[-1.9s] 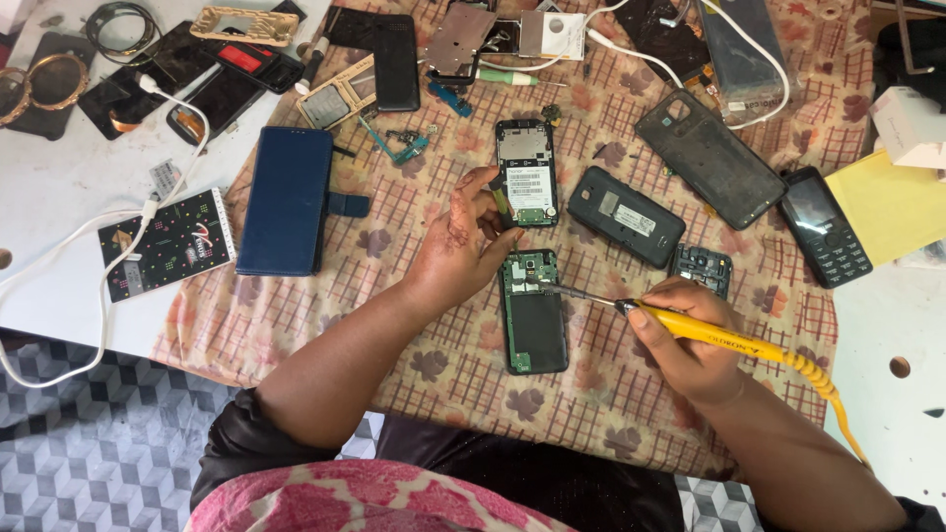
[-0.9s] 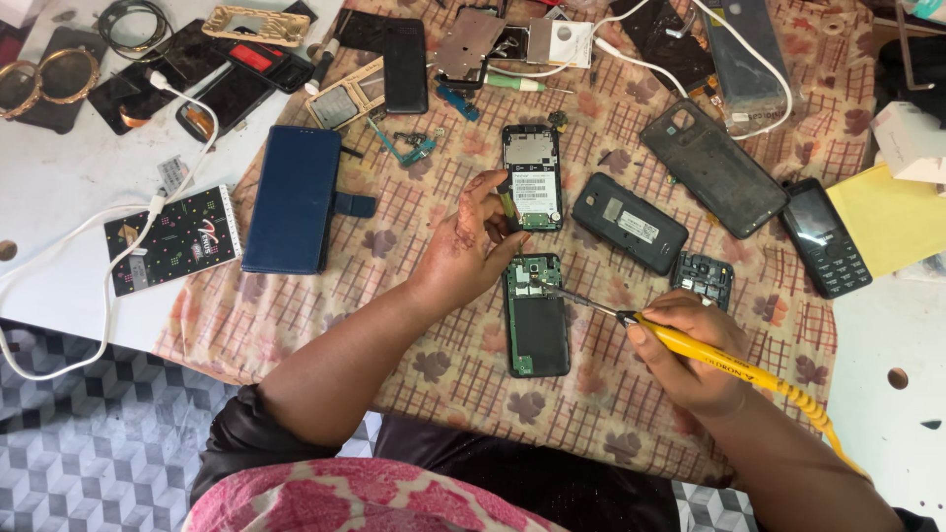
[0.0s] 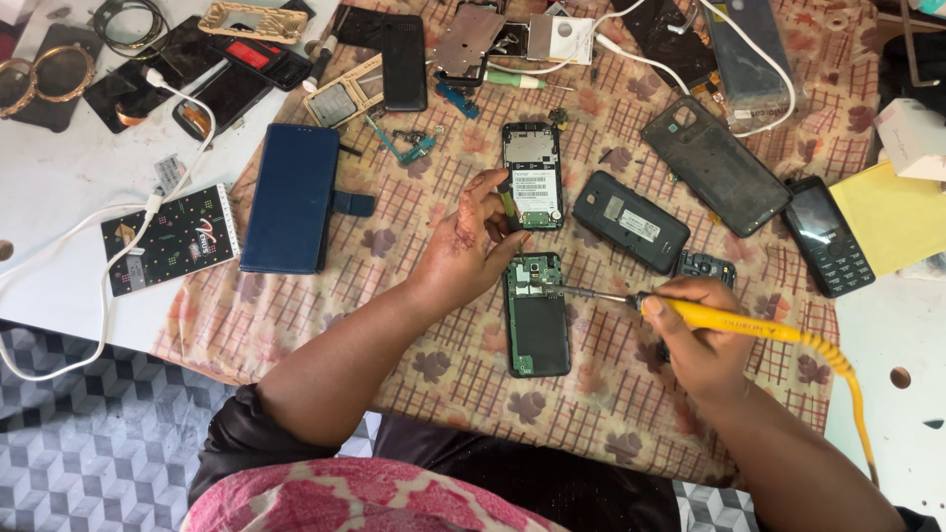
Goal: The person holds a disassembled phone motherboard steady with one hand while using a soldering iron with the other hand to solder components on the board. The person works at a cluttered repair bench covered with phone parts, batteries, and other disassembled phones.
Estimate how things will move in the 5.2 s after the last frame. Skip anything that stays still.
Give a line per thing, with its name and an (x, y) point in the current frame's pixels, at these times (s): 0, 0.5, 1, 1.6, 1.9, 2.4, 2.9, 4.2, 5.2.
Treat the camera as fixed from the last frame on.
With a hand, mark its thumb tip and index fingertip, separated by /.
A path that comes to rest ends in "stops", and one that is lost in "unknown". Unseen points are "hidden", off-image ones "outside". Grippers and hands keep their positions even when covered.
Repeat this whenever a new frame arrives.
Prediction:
yellow soldering iron: (701, 316) (703, 310) (711, 308) (714, 314) (713, 314) (713, 314) (708, 321) (725, 313) (698, 365)
right hand: (655, 306)/(666, 296) (654, 298)/(665, 294) (667, 299)/(683, 291) (673, 302)/(688, 299) (670, 301)/(686, 300) (668, 301)/(684, 299) (664, 308)/(679, 305) (682, 298)/(699, 296) (646, 334)/(665, 333)

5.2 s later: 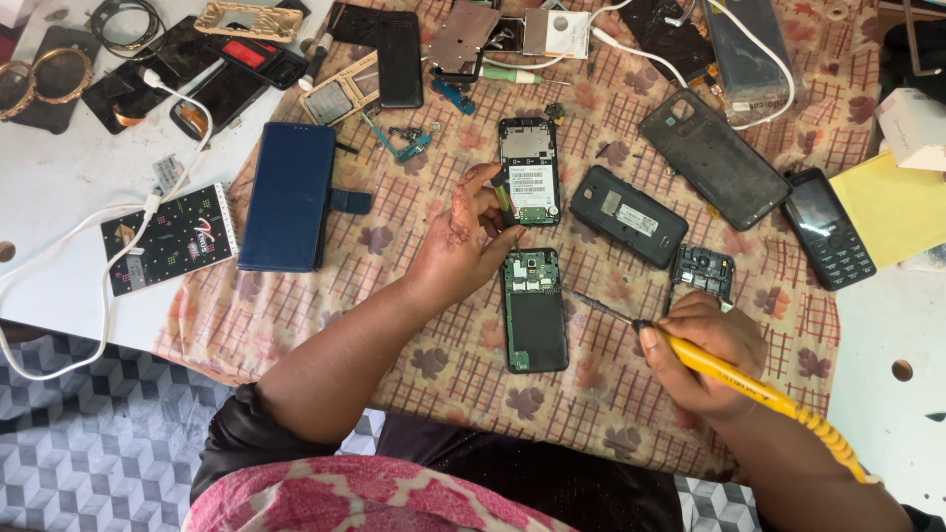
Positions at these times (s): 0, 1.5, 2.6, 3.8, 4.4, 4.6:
yellow soldering iron: (698, 359) (699, 347) (713, 320) (695, 351) (720, 305) (729, 303)
right hand: (645, 329)/(665, 327) (651, 318)/(666, 322) (668, 301)/(687, 299) (640, 321)/(661, 319) (677, 290)/(694, 287) (687, 287)/(702, 283)

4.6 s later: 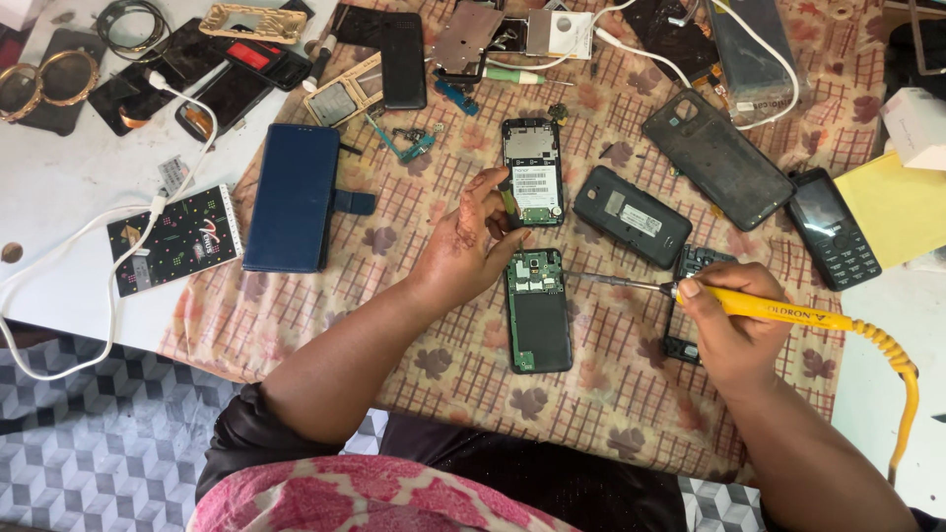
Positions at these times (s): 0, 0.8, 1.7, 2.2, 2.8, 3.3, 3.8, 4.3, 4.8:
yellow soldering iron: (733, 303) (723, 306) (716, 315) (716, 317) (696, 353) (723, 319) (726, 302) (721, 305) (705, 336)
right hand: (691, 288)/(705, 283) (678, 289)/(695, 287) (671, 297)/(687, 293) (671, 298)/(686, 298) (645, 324)/(660, 325) (681, 304)/(697, 303) (682, 290)/(697, 285) (677, 291)/(691, 287) (656, 312)/(677, 310)

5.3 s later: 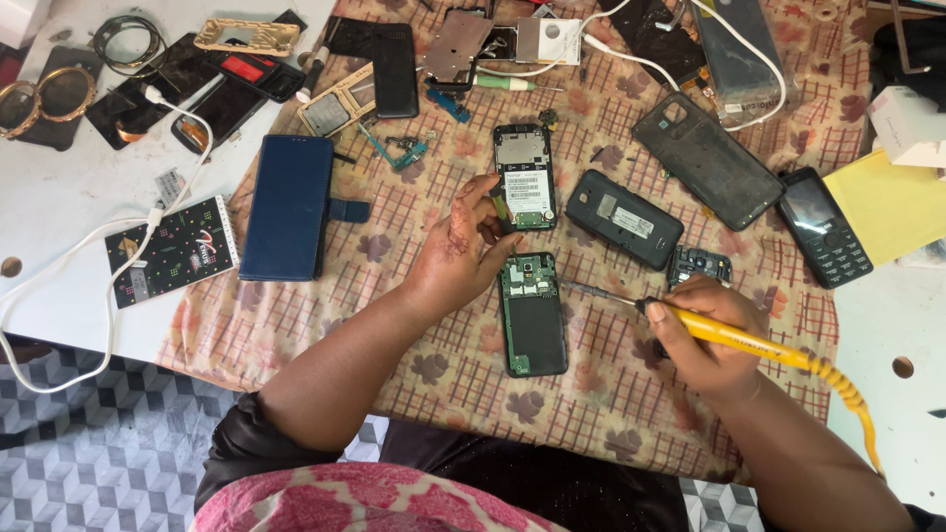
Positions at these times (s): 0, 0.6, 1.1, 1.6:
yellow soldering iron: (704, 328) (720, 302) (719, 305) (706, 325)
right hand: (656, 308)/(677, 305) (678, 290)/(696, 285) (675, 291)/(693, 288) (657, 304)/(675, 299)

